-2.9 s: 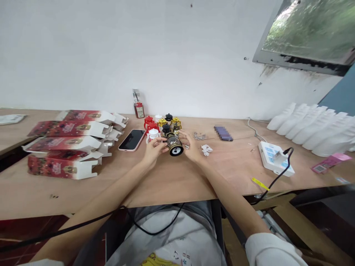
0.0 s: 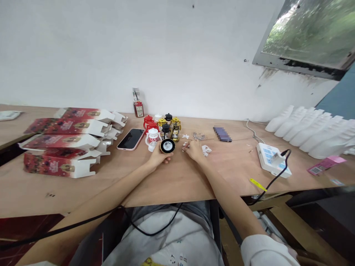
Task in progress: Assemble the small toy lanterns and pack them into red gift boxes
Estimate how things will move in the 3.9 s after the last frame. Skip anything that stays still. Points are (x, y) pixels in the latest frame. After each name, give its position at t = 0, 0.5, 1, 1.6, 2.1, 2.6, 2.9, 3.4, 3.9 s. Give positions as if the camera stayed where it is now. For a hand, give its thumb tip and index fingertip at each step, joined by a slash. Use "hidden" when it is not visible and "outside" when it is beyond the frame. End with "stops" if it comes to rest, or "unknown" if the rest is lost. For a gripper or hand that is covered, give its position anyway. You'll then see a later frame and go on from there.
right hand: (184, 148)/(185, 149) (180, 139)/(182, 142) (174, 146)/(173, 149) (186, 139)/(183, 139) (185, 150)/(181, 151) (181, 150)/(181, 151) (181, 142)/(179, 143) (179, 142)/(177, 144) (184, 148)/(183, 148)

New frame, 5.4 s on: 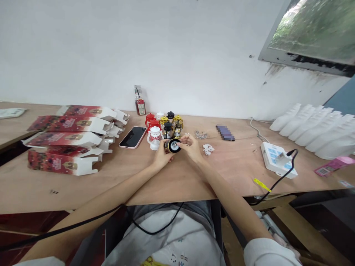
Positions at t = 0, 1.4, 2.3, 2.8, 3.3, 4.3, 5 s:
right hand: (177, 144)/(182, 140) (194, 140)/(192, 136) (185, 137)/(186, 137) (180, 142)/(176, 141) (180, 144)/(173, 143) (175, 147)/(177, 150) (174, 148)/(179, 135)

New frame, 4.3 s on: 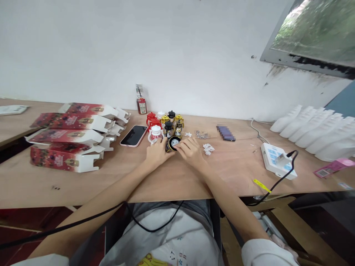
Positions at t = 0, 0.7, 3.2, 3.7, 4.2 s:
left hand: (175, 151)/(168, 140) (174, 152)/(168, 143) (180, 154)/(178, 141) (180, 154)/(179, 142) (177, 146)/(174, 141)
right hand: (176, 146)/(177, 149) (174, 147)/(179, 134) unknown

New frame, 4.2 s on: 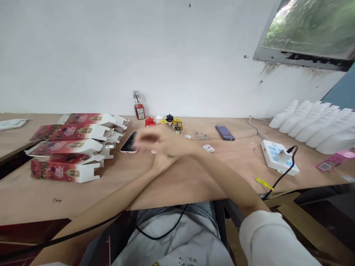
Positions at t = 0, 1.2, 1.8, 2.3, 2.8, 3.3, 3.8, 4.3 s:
right hand: (135, 147)/(139, 150) (192, 134)/(189, 131) (184, 143)/(186, 143) (184, 147)/(182, 149) (182, 147)/(181, 147) (183, 146)/(180, 146) (186, 147)/(178, 145) (176, 152)/(176, 138)

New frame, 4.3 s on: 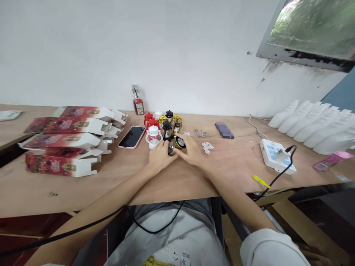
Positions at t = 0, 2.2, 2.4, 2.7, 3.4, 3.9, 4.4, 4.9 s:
red gift box: hidden (78, 127) (80, 115) (91, 88) (150, 123) (151, 130) (153, 133) (152, 136)
left hand: (176, 152)/(170, 145) (104, 133)/(96, 118) (105, 120)/(86, 112) (123, 112)/(85, 78) (164, 141)/(154, 129) (165, 144)/(162, 136) (164, 145)/(158, 133) (162, 145)/(159, 134)
right hand: (176, 149)/(175, 135) (182, 142)/(183, 136) (184, 143)/(186, 135) (168, 152)/(167, 141) (168, 142)/(168, 131) (171, 136)/(169, 136) (168, 139)/(170, 128) (169, 138)/(176, 132)

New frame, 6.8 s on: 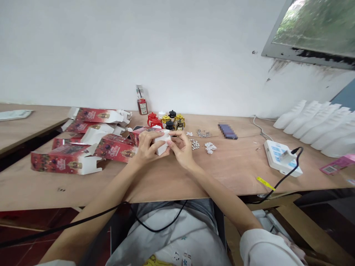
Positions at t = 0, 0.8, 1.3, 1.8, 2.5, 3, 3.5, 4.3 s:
bronze toy lantern: hidden hidden (180, 143) (191, 129) (183, 142) stops
red gift box: (155, 140) (159, 125) (160, 134) (163, 135) (164, 140) (164, 140) (162, 136) (162, 136)
left hand: (169, 146)/(163, 144) (156, 144)/(146, 118) (167, 137)/(152, 115) (168, 141)/(151, 119) (172, 145)/(158, 118) (165, 143)/(154, 127) (173, 154)/(174, 145) (174, 152)/(177, 149)
right hand: (168, 141)/(170, 136) (165, 150)/(160, 147) (172, 142)/(174, 128) (189, 131)/(197, 116) (178, 141)/(179, 132) (203, 135)/(201, 134) unknown

